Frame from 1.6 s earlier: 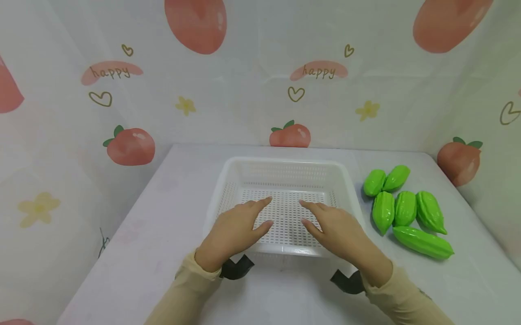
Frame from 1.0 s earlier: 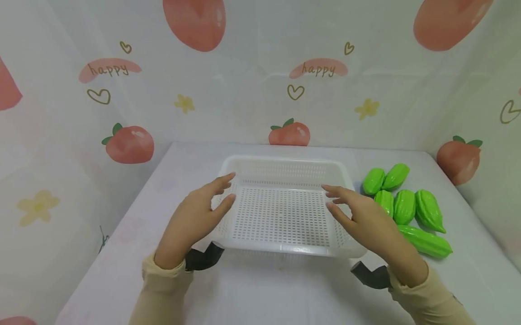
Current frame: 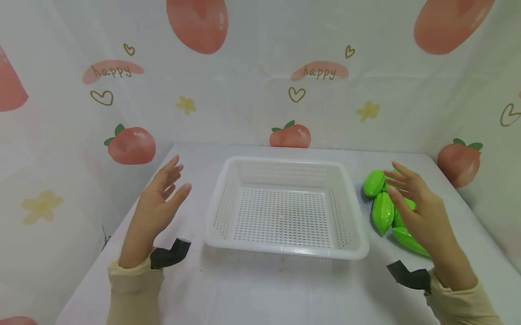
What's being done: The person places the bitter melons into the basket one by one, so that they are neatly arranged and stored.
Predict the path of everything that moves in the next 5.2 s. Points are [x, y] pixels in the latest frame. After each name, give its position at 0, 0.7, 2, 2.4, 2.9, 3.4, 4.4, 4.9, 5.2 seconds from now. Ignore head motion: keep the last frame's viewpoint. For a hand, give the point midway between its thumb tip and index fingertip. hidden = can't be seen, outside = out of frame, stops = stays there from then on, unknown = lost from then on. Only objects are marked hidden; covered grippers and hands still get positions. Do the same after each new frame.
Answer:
left hand: [182, 171] [196, 182] [207, 188] [210, 190] stops
right hand: [390, 178] [405, 199] [418, 223] [416, 228] [416, 231] [420, 235] [426, 245] [429, 245] [433, 244]

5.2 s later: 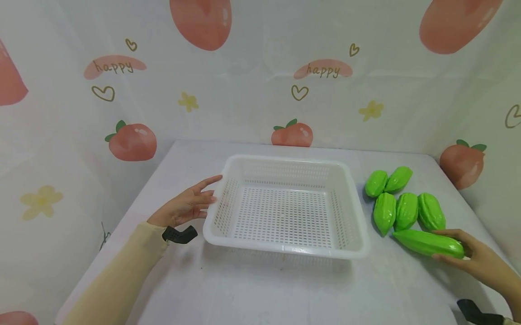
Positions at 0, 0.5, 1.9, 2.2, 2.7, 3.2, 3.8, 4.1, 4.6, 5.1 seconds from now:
green bitter melon: [430, 244] [427, 237] [392, 176] [372, 164] [332, 162] [313, 162] [294, 167] [284, 172] [268, 181] [255, 189]
right hand: [435, 246] [432, 235] [409, 165] [388, 149] [343, 144] [321, 144] [298, 153] [287, 158] [268, 167] [253, 176]

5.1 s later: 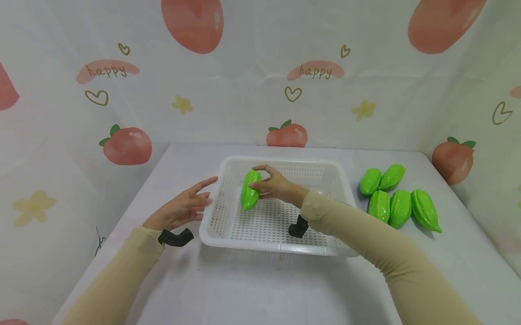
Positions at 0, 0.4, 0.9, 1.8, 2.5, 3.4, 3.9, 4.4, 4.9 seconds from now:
green bitter melon: [251, 190] [246, 194] [243, 197] stops
right hand: [249, 177] [243, 182] [240, 185] [239, 185] [238, 187] [239, 188] [244, 185] [259, 178] [278, 168]

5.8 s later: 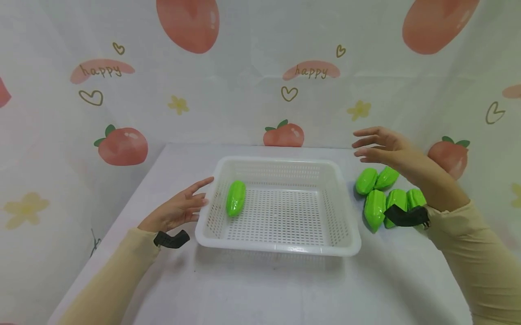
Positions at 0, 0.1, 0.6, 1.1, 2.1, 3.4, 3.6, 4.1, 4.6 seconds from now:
green bitter melon: [417, 201] [417, 201] [417, 201] [417, 201] [417, 201] [420, 209] [422, 208] [424, 200] [413, 189]
right hand: [356, 145] [365, 143] [410, 151] [428, 166] [429, 192] [422, 197] [425, 196] [426, 187] [416, 176]

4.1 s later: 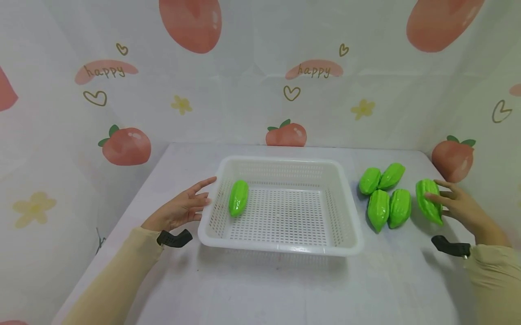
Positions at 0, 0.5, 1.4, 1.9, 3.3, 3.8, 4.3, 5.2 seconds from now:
green bitter melon: [429, 200] [417, 189] [390, 172] [364, 165] [284, 185] [270, 197] [262, 199] [256, 199]
right hand: [430, 187] [420, 176] [395, 155] [367, 147] [282, 169] [267, 183] [259, 185] [254, 187]

